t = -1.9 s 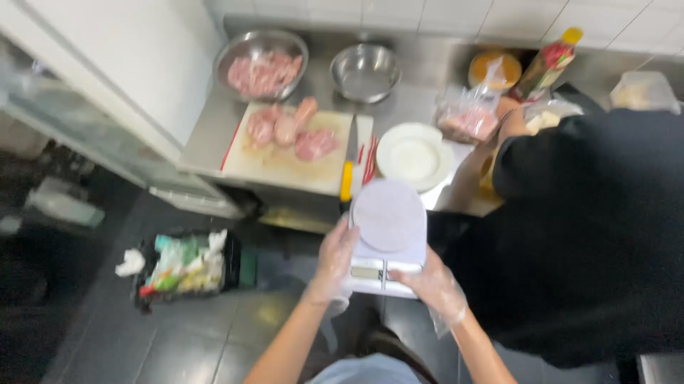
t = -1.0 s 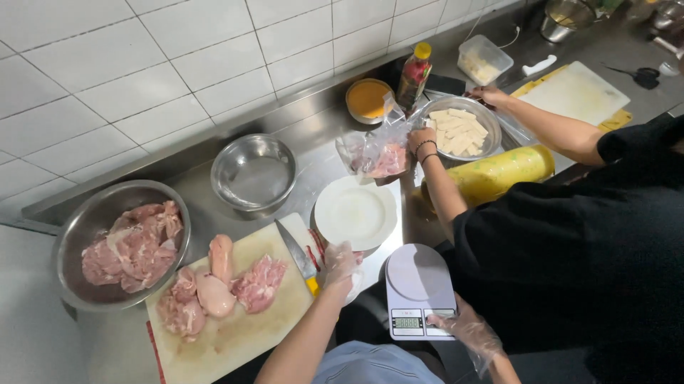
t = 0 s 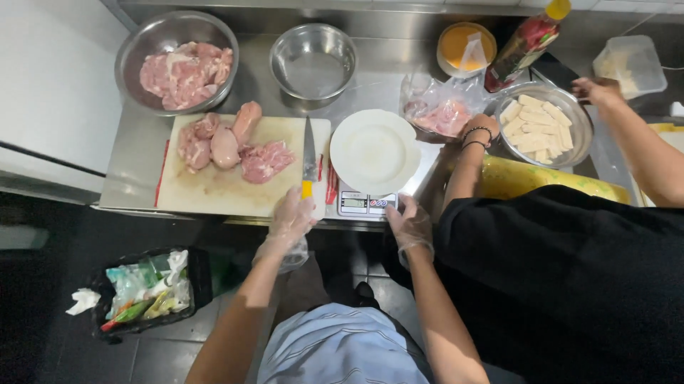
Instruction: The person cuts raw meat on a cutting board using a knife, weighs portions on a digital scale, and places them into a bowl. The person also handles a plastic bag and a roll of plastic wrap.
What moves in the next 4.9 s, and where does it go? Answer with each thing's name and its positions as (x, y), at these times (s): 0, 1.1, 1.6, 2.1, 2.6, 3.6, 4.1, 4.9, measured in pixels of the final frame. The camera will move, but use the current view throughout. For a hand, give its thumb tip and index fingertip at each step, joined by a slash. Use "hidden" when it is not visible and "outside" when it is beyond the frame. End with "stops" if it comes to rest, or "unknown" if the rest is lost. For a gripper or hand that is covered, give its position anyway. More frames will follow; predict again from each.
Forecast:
flat boneless chicken piece: (267, 161) (267, 159) (309, 139) (372, 154) (372, 154) (379, 158) (324, 142) (266, 166)
left hand: (311, 210)/(306, 188) (261, 148)/(253, 152) (317, 131)/(316, 131) (354, 142)/(363, 126) (276, 175)/(277, 158) (362, 146)/(361, 148) (319, 138)/(324, 126) (261, 186)/(272, 167)
right hand: (385, 208)/(397, 198) (361, 275)/(388, 265) (358, 224)/(368, 207) (376, 232)/(375, 217) (386, 204)/(387, 187) (385, 232)/(383, 210) (359, 221)/(354, 205) (310, 236)/(307, 215)

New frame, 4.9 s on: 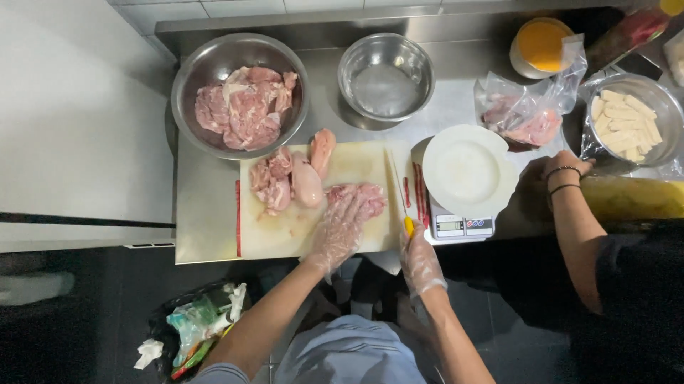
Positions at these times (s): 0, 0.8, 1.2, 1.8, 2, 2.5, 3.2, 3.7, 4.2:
yellow-handled knife: (403, 203) (384, 211) (386, 219) (371, 198) (388, 235) (389, 234) (385, 214) (388, 195) (378, 190)
flat boneless chicken piece: (358, 201) (362, 199) (360, 201) (352, 197) (356, 204) (360, 200) (354, 198) (356, 201) (345, 211)
left hand: (360, 224)/(367, 202) (376, 208)/(371, 208) (354, 204)/(362, 207) (362, 211)/(366, 205) (358, 215)/(365, 207) (377, 215)/(369, 211) (381, 204)/(374, 203) (367, 202)/(364, 194) (358, 199)/(360, 195)
right hand: (420, 270)/(408, 246) (396, 256)/(400, 246) (396, 263)/(402, 256) (381, 239)/(386, 238) (397, 266)/(396, 276) (399, 271)/(404, 267) (395, 249)/(398, 254) (392, 230)/(402, 229) (392, 235)/(397, 216)

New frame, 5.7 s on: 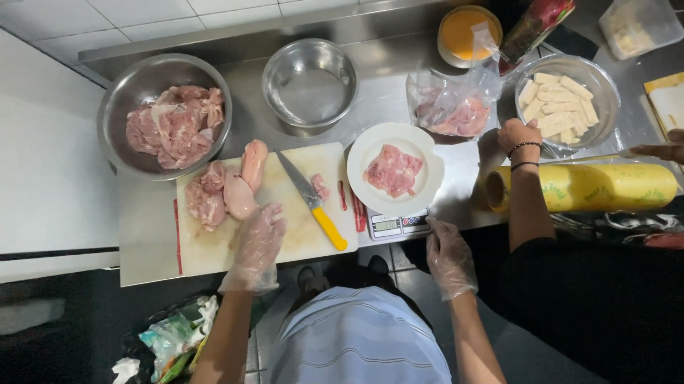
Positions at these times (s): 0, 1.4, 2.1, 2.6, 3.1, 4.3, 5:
flat boneless chicken piece: (393, 171) (313, 78) (313, 87) stops
left hand: (284, 217)/(277, 202) (301, 54)/(299, 67) (237, 220)/(227, 200) (214, 210)/(214, 208) (203, 204)/(195, 184) (197, 199)/(198, 178) (183, 128)/(167, 113)
right hand: (432, 238)/(426, 222) (415, 257)/(420, 234) (348, 240)/(338, 221) (367, 257)/(357, 243) (338, 235)/(328, 214) (327, 310)/(324, 289) (307, 297)/(310, 270)

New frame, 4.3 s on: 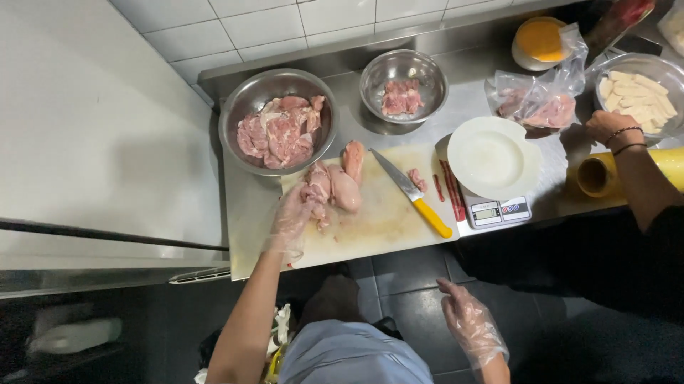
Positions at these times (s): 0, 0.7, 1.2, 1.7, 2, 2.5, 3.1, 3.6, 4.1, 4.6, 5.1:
yellow-handled knife: (411, 193) (411, 193) (411, 193) (412, 193) (422, 195) (449, 216) (464, 212) (435, 201) (428, 209) (422, 205) (405, 214)
marbled boneless chicken piece: hidden hidden (247, 115) (318, 156) (374, 219) (391, 219) (405, 203) (392, 202) (395, 207) stops
left hand: (312, 197)/(307, 180) (287, 138)/(271, 127) (264, 100)/(270, 95) (328, 131)/(336, 130) (374, 195)/(387, 189) (393, 212)/(387, 211) (408, 201)/(402, 185) (401, 215)/(399, 214) (399, 217)/(402, 217) (386, 219)/(381, 200) (406, 194)/(409, 196)
right hand: (447, 300)/(438, 280) (427, 285)/(424, 261) (409, 270)/(412, 248) (424, 223)/(434, 212) (427, 228)/(432, 225) (459, 253)/(459, 249) (469, 251)/(466, 247) (443, 236)/(444, 233) (442, 245)/(442, 239) (433, 240)/(440, 232) (417, 235)/(420, 220)

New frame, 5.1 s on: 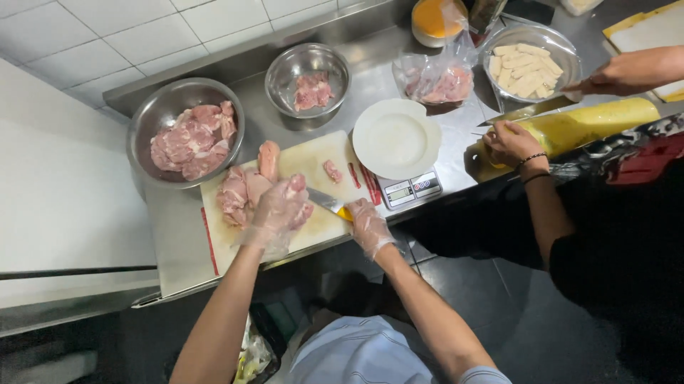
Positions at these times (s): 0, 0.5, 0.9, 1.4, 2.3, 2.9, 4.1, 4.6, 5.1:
yellow-handled knife: (330, 204) (346, 207) (346, 207) (346, 207) (346, 207) (339, 185) (317, 218) (306, 227) (303, 228)
marbled boneless chicken piece: (294, 203) (402, 116) (404, 140) (401, 140) (366, 142) (310, 199) (307, 204) stops
left hand: (304, 186)/(308, 188) (410, 112)/(405, 107) (385, 136)/(379, 127) (308, 195)/(305, 185) (359, 140)/(358, 145) (300, 205)/(297, 207) (304, 207)/(296, 207) (296, 209)/(294, 211) (290, 208)/(290, 212)
right hand: (346, 222)/(348, 208) (393, 233)/(392, 215) (444, 219)/(441, 205) (445, 199)/(444, 188) (405, 199)/(404, 196) (374, 220)/(361, 198) (331, 260)/(332, 236) (315, 265)/(317, 241) (311, 266)/(315, 242)

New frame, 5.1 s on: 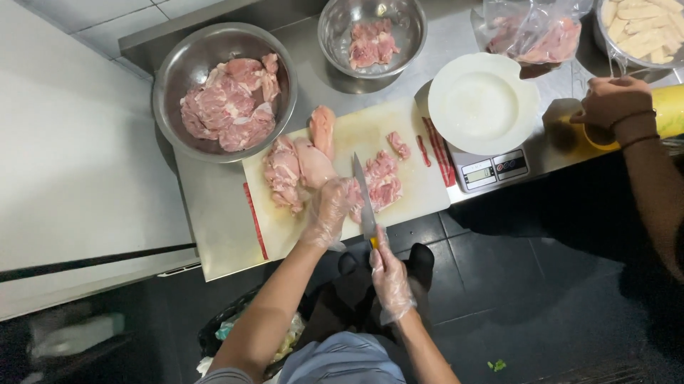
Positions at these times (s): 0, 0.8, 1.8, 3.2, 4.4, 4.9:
yellow-handled knife: (368, 213) (378, 248) (359, 244) (452, 204) (525, 144) (512, 179)
marbled boneless chicken piece: (375, 185) (373, 192) (373, 192) (373, 192) (389, 181) (411, 185)
chicken offcut chunk: hidden hidden (336, 212) (384, 148) stops
left hand: (349, 189)/(349, 193) (340, 200)/(340, 189) (326, 213)/(324, 209) (362, 154)/(362, 161) (372, 219)/(380, 199) (406, 179)/(393, 192)
right hand: (376, 255)/(380, 228) (390, 299)/(392, 268) (390, 299)/(387, 269) (473, 262)/(466, 231) (497, 208)/(487, 181) (482, 229)/(478, 202)

